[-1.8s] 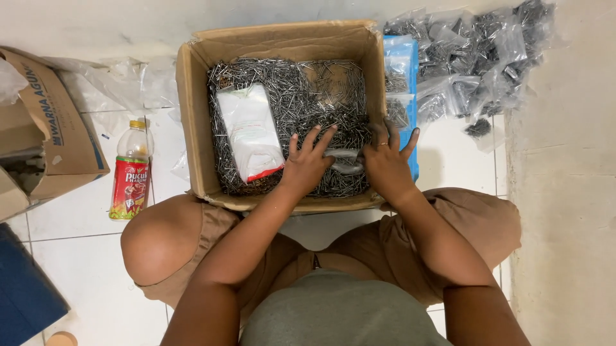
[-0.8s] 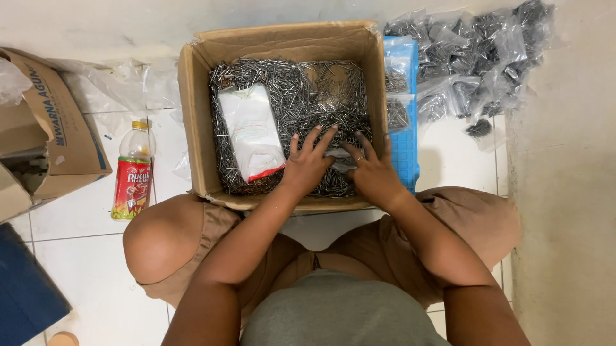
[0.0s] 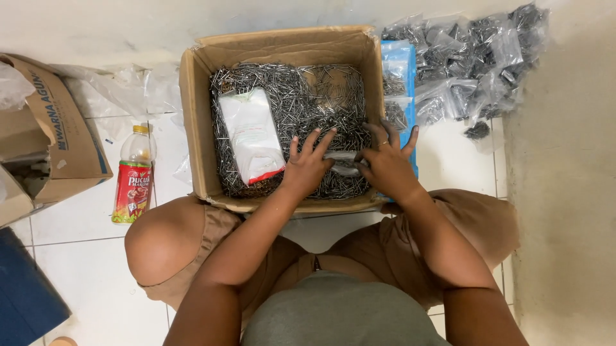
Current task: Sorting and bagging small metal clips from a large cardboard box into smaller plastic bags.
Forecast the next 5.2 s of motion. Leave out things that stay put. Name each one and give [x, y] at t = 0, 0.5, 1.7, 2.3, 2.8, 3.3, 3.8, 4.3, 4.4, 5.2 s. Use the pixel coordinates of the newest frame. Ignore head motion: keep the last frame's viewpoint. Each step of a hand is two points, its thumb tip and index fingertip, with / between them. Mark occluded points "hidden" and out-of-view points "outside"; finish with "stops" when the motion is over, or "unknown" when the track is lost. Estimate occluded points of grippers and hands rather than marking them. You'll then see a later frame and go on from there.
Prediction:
right hand: [360, 165]/[362, 160] [360, 181]/[359, 175] [358, 180]/[358, 179] [365, 168]/[369, 163] [357, 159]/[362, 154] [357, 171]/[359, 168] [356, 170]/[359, 167] [358, 164]/[360, 161] [357, 170]/[359, 165] [354, 178]/[354, 177]

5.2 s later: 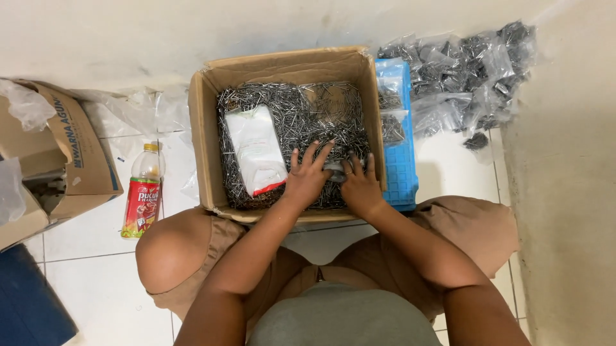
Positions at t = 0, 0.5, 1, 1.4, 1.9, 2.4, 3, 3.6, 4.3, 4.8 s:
right hand: [355, 190]/[355, 189] [357, 192]/[358, 189] [360, 174]/[361, 172] [353, 169]/[355, 167] [352, 175]/[353, 171] [355, 169]/[353, 162] [351, 193]/[349, 191] [353, 194]/[354, 187] [354, 170]/[354, 164] [354, 170]/[355, 166]

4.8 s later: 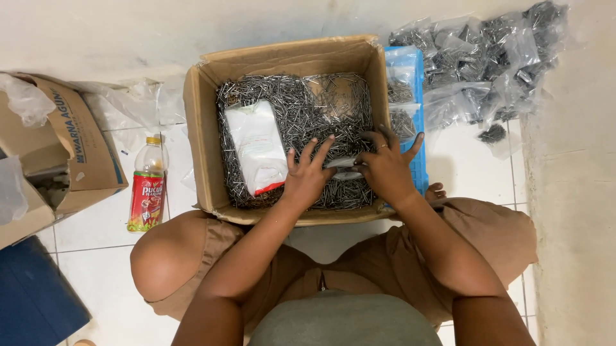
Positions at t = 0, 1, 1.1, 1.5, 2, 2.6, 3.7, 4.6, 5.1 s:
right hand: [361, 167]/[361, 164] [358, 190]/[356, 180] [358, 188]/[356, 178] [359, 189]/[359, 185] [362, 191]/[361, 191] [364, 178]/[362, 175] [355, 170]/[354, 165] [350, 184]/[339, 176] [346, 185]/[340, 181]

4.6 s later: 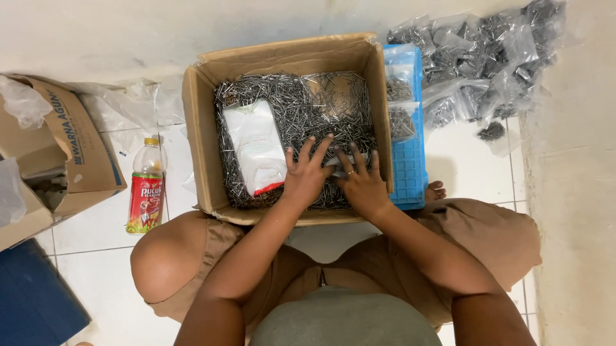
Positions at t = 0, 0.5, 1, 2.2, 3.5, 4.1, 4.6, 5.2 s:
right hand: [349, 184]/[337, 177] [344, 185]/[339, 181] [354, 188]/[351, 185] [360, 172]/[356, 165] [357, 168]/[354, 160] [357, 177]/[351, 170] [361, 172]/[358, 165] [357, 170]/[355, 166]

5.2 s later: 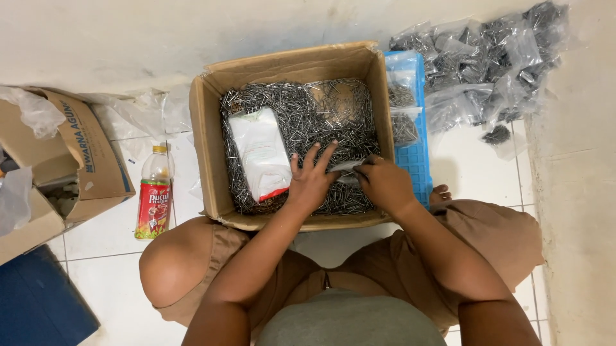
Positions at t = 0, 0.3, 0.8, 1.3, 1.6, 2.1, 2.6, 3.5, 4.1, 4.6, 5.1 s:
right hand: [361, 176]/[359, 172] [362, 175]/[359, 168] [367, 176]/[359, 171] [354, 190]/[348, 185] [343, 207]/[343, 193] [346, 199]/[342, 187] [344, 206]/[347, 195] [362, 181]/[361, 174] [354, 198]/[348, 193] [352, 199]/[351, 197] [357, 181]/[363, 179]

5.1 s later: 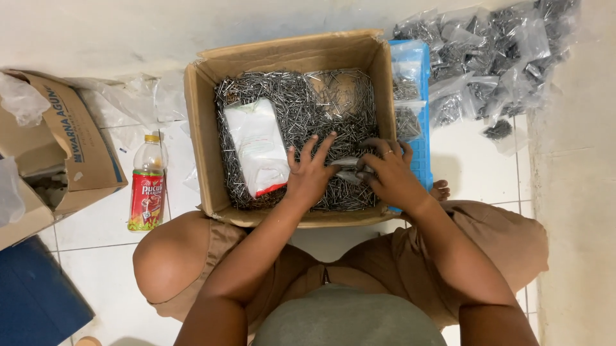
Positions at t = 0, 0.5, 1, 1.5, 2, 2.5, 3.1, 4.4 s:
right hand: [358, 172]/[364, 170] [360, 169]/[361, 164] [363, 173]/[364, 165] [360, 170]/[360, 163] [350, 196]/[338, 190] [343, 191]/[340, 192] [345, 201]/[342, 199] [349, 184]/[336, 181]

